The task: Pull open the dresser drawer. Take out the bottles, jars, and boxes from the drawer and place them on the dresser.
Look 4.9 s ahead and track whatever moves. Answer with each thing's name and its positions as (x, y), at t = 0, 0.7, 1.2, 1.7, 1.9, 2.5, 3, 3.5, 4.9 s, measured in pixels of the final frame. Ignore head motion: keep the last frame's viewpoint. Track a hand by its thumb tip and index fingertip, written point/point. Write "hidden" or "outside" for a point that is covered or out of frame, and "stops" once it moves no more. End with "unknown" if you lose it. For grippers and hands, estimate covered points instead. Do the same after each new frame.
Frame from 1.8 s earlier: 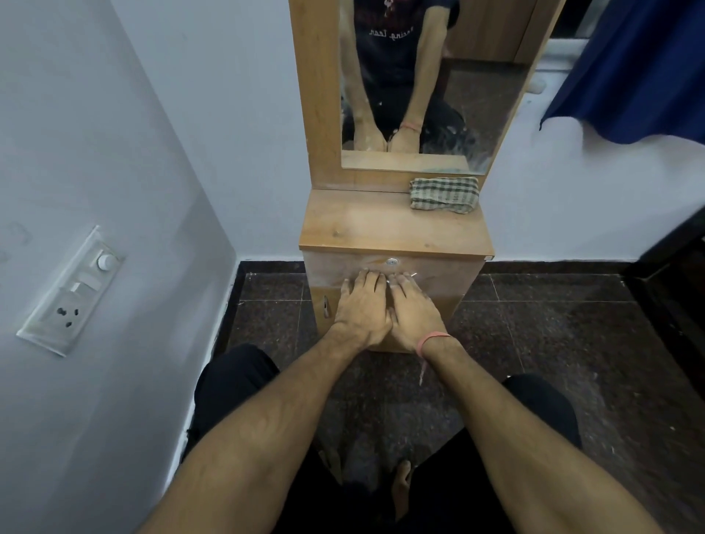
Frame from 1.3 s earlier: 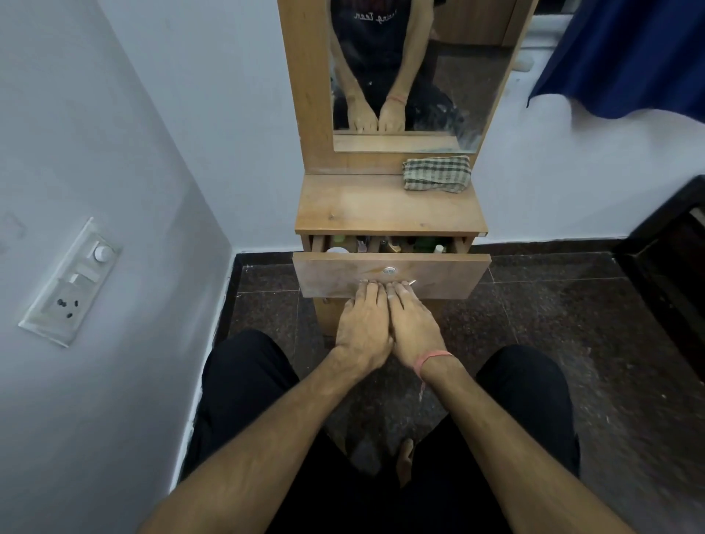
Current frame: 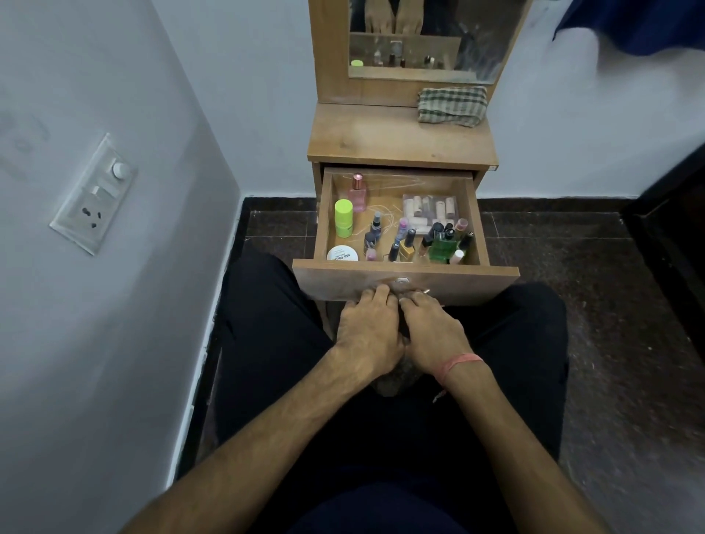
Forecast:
pink perfume bottle: (358, 195) (358, 195) (355, 188) (356, 168) (342, 114) (328, 86) (325, 81) (323, 64) (323, 64)
lime green bottle: (344, 218) (344, 218) (344, 218) (344, 218) (344, 218) (344, 218) (344, 218) (344, 218) (330, 103)
left hand: (403, 330)/(390, 300) (393, 271)/(385, 275) (339, 186)/(344, 178) (343, 173)/(349, 164) (332, 144)/(331, 116) (315, 113)/(320, 92) (317, 104)/(315, 90) (312, 182)/(322, 165) (301, 118)/(316, 94)
right hand: (398, 329)/(398, 294) (399, 276)/(400, 276) (366, 188)/(351, 168) (372, 157)/(361, 150) (359, 101)/(348, 93) (344, 76)/(329, 68) (345, 78)/(332, 54) (343, 192)/(339, 185) (338, 96)/(318, 81)

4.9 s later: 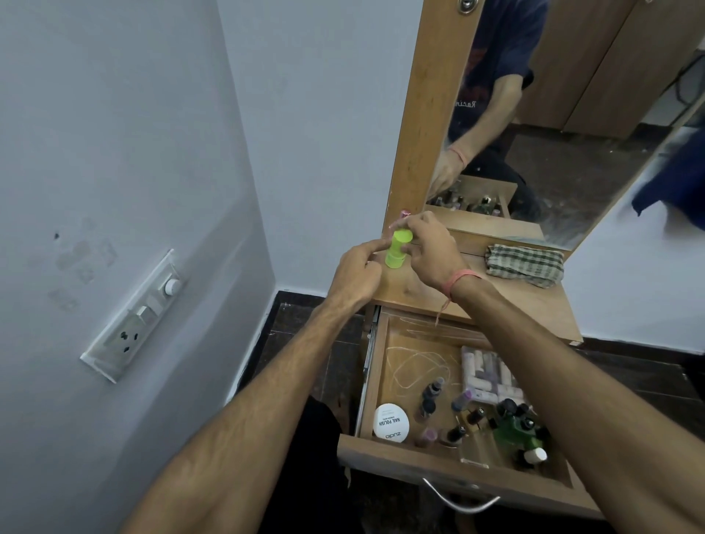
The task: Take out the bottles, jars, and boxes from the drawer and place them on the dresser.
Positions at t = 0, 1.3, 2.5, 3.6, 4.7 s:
small blue spray bottle: (433, 391) (432, 391) (419, 271) (410, 267) (413, 264)
small black-capped bottle: (426, 408) hidden (409, 356) (393, 264) (395, 266)
left hand: (370, 265)/(388, 241) (414, 414)/(428, 395) (410, 364)/(411, 350) (393, 267)/(394, 252) (383, 363)/(382, 350)
right hand: (411, 247)/(394, 231) (447, 395)/(433, 382) (423, 267)/(425, 268) (410, 259)/(415, 250) (389, 421)/(411, 417)

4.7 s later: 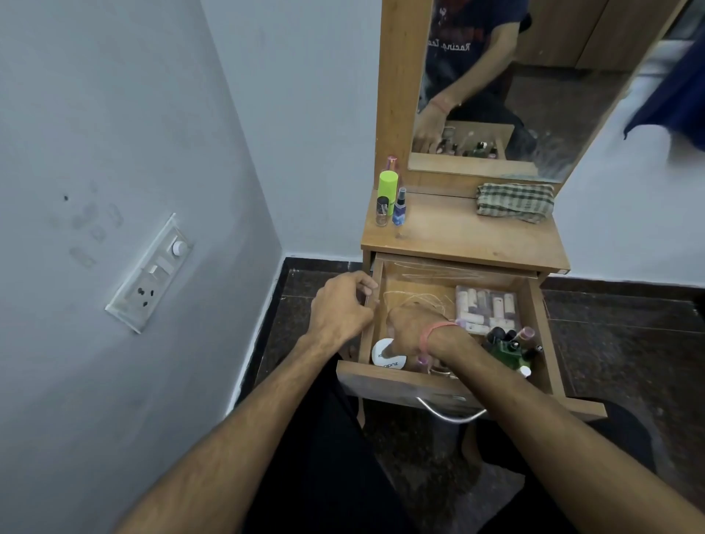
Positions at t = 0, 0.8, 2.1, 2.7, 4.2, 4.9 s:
round white jar: (388, 353) (390, 237) (394, 231) stops
pink and red lip balm tube: (423, 361) (423, 361) hidden (432, 236) (425, 183) (419, 187)
beige nail polish with black cap: (443, 362) (443, 362) (443, 362) (454, 202) hidden hidden
left hand: (377, 302)/(376, 290) (382, 247)/(375, 237) (424, 362)/(425, 350) (430, 228)/(425, 218) (422, 182)/(423, 172) (423, 188)/(414, 171)
right hand: (385, 352)/(405, 348) (393, 243)/(405, 236) (459, 358)/(442, 352) (466, 202)/(464, 192) (435, 202)/(437, 191) (441, 207)/(445, 199)

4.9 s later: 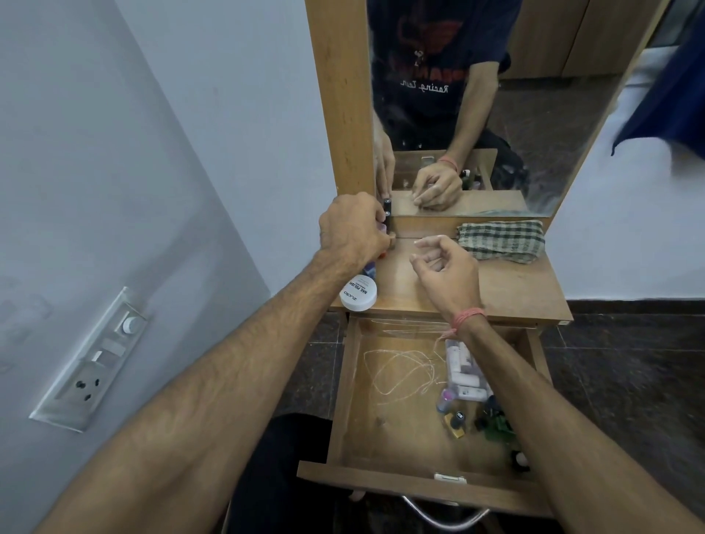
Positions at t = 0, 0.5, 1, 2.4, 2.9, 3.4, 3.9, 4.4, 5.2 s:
pink and red lip balm tube: (383, 240) (382, 265) stops
purple and blue lip balm tube: (445, 400) (445, 400) hidden (383, 245) (385, 255) (384, 259) (381, 253) (383, 258) (383, 258)
yellow nail polish with black cap: (455, 424) (455, 424) (454, 425) (398, 249) (397, 246) (402, 253) stops
pale pink nail polish with black cap: (482, 424) (482, 424) (482, 424) (482, 424) (482, 424) (482, 424) (482, 424) (468, 409) (445, 386)
left hand: (392, 238)/(381, 220) (401, 260)/(403, 250) (443, 407)/(456, 395) (373, 237)/(385, 225) (375, 242)/(388, 236) (378, 245)/(385, 238) (377, 235)/(378, 225) (485, 432)/(482, 400) (441, 393)/(450, 379)
right hand: (414, 257)/(417, 249) (415, 314)/(428, 320) (459, 429)/(459, 415) (405, 239)/(407, 233) (403, 236)/(404, 227) (411, 245)/(414, 226) (459, 302)/(463, 279) (509, 413)/(509, 404) (500, 422)/(497, 408)

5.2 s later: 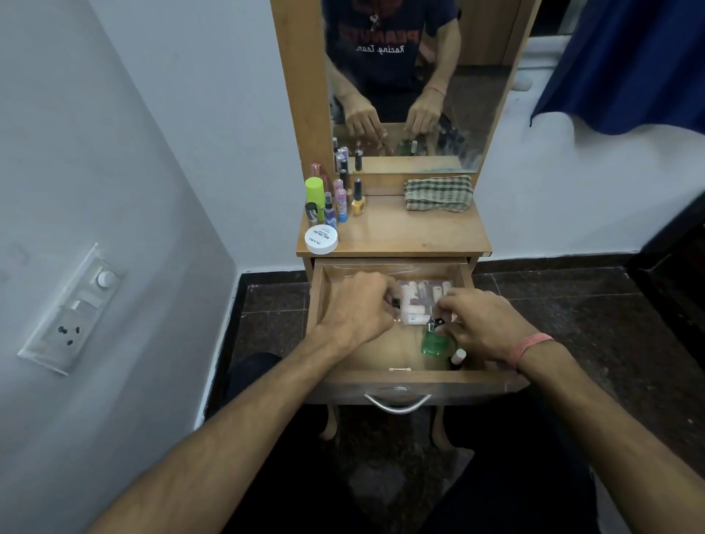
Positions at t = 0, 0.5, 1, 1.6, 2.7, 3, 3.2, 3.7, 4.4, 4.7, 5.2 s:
clear green spray bottle: (434, 340) (384, 223) (362, 212) stops
pale pink nail polish with black cap: (395, 305) (342, 209) (342, 215) (341, 215) (342, 221) (342, 221) (342, 221) (342, 221) hidden hidden hidden
clear bottle with dark round cap: (434, 323) (434, 323) (434, 323) (434, 323) (434, 323) (433, 322) (434, 321) (365, 262) (342, 228) (346, 229) (349, 228)
dark red nail polish with black cap: (446, 325) (446, 325) (446, 325) (446, 325) (446, 325) (445, 325) (445, 323) (406, 267) (366, 230) stops
left hand: (392, 310)/(399, 298) (339, 210)/(345, 198) (338, 204)/(347, 199) (334, 208)/(343, 202) (430, 322)/(429, 297) (438, 321)/(442, 298) (438, 318)/(443, 303) (373, 271)/(371, 252) (348, 227)/(347, 206) (351, 230)/(349, 208) (355, 229)/(346, 209)
right hand: (436, 325)/(434, 316) (389, 210)/(394, 205) (363, 195)/(369, 192) (359, 194)/(361, 186) (437, 329)/(440, 310) (448, 322)/(446, 313) (448, 325)/(446, 317) (408, 267)/(415, 262) (364, 226)/(368, 222) (364, 232)/(366, 222) (411, 263)/(409, 248)

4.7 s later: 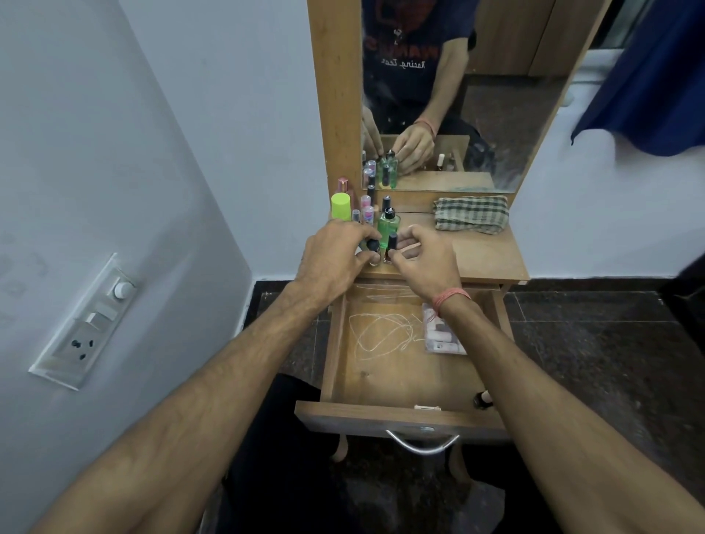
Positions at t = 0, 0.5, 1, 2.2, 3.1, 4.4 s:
yellow lip balm with pink cap: (491, 353) (491, 353) (491, 353) (420, 230) (410, 229) hidden
lime nail polish with black cap: (496, 374) (496, 374) (500, 377) (442, 205) (403, 201) hidden
left hand: (380, 251)/(378, 228) (384, 251)/(375, 230) (494, 362)/(495, 337) (428, 228)/(426, 220) (416, 228)/(413, 215) (418, 209)/(412, 199)
right hand: (392, 253)/(395, 243) (443, 290)/(442, 274) (494, 358)/(505, 352) (447, 201)/(449, 194) (403, 199)/(403, 187) (439, 236)/(441, 230)

